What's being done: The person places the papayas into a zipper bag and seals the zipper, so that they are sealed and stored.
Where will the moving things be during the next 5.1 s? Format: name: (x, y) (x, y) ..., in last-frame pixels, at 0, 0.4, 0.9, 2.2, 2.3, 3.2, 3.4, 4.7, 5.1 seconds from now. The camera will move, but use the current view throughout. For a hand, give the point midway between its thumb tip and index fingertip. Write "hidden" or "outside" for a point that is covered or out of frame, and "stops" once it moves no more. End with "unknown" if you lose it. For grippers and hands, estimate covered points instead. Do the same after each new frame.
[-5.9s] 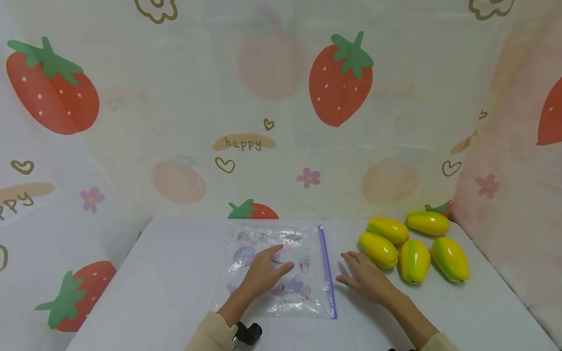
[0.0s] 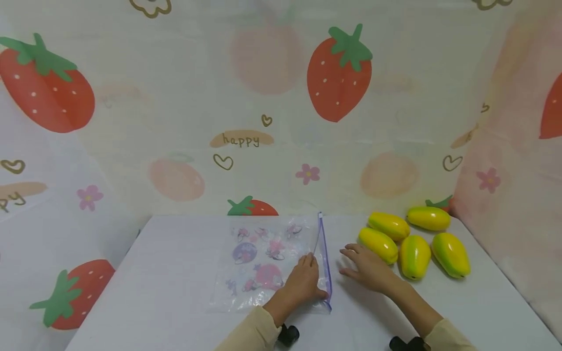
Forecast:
yellow-green papaya: (378, 245) (378, 245) (378, 245) (376, 245) (376, 245) (375, 246) (375, 246) (358, 248) (353, 247)
right hand: (333, 255) (345, 242) (359, 235) (362, 238) (363, 238) (362, 239) (363, 240) (349, 238) (343, 236)

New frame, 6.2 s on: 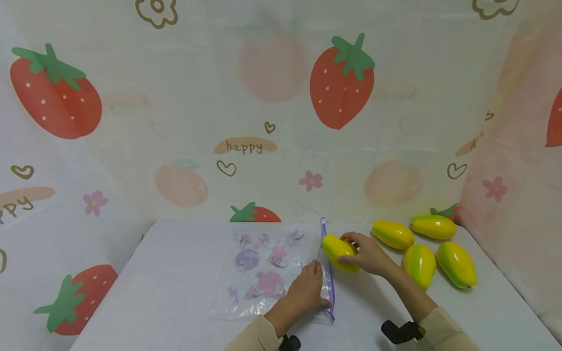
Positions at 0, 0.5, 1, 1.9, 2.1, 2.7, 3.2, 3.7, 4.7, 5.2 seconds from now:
yellow-green papaya: (341, 253) (337, 256) (337, 259) (336, 259) (335, 258) (335, 257) (332, 254) (325, 253) (313, 245) (308, 241)
left hand: (319, 277) (319, 276) (319, 269) (313, 269) (312, 269) (312, 264) (316, 260) (316, 255) (317, 248) (317, 249)
right hand: (331, 244) (326, 247) (325, 249) (325, 249) (325, 249) (328, 248) (324, 244) (323, 248) (317, 245) (315, 243)

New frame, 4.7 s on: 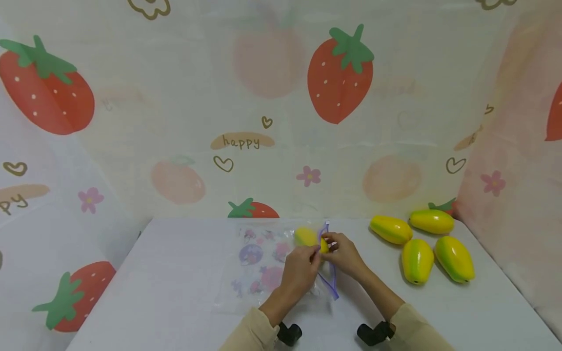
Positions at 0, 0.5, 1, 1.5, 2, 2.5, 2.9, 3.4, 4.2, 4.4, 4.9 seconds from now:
right hand: (315, 241) (314, 239) (324, 232) (341, 223) (354, 218) (363, 215) (369, 216) (373, 218) stops

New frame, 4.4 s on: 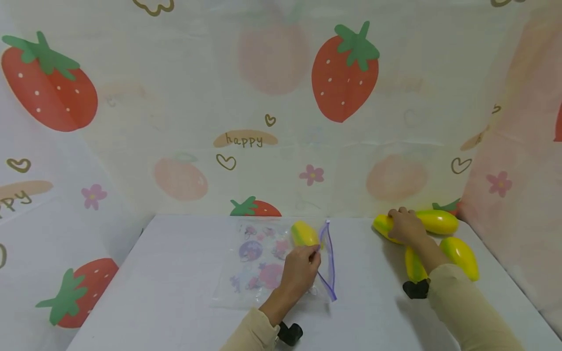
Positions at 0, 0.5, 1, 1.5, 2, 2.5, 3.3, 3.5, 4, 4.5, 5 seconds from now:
yellow-green papaya: (393, 228) (393, 228) (394, 228) (393, 227) (393, 227) (387, 224) (376, 228) (374, 230) (363, 235) (350, 243) (339, 250)
right hand: (379, 221) (379, 221) (379, 221) (379, 221) (381, 220) (375, 217) (366, 219) (364, 221) (354, 226) (342, 235) (332, 239)

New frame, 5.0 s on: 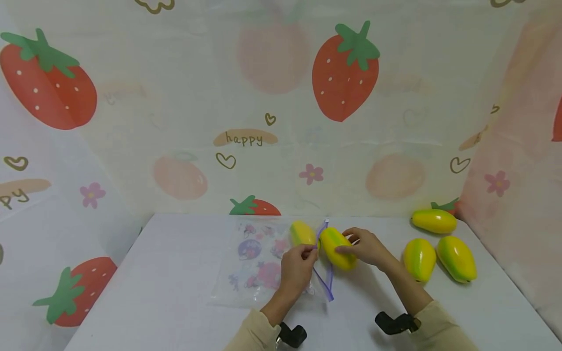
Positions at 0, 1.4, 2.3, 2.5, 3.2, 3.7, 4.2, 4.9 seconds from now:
yellow-green papaya: (338, 249) (315, 242) (310, 241) stops
right hand: (331, 238) (316, 241) (321, 242) (323, 241) (340, 241) (361, 240) (384, 240) (402, 240)

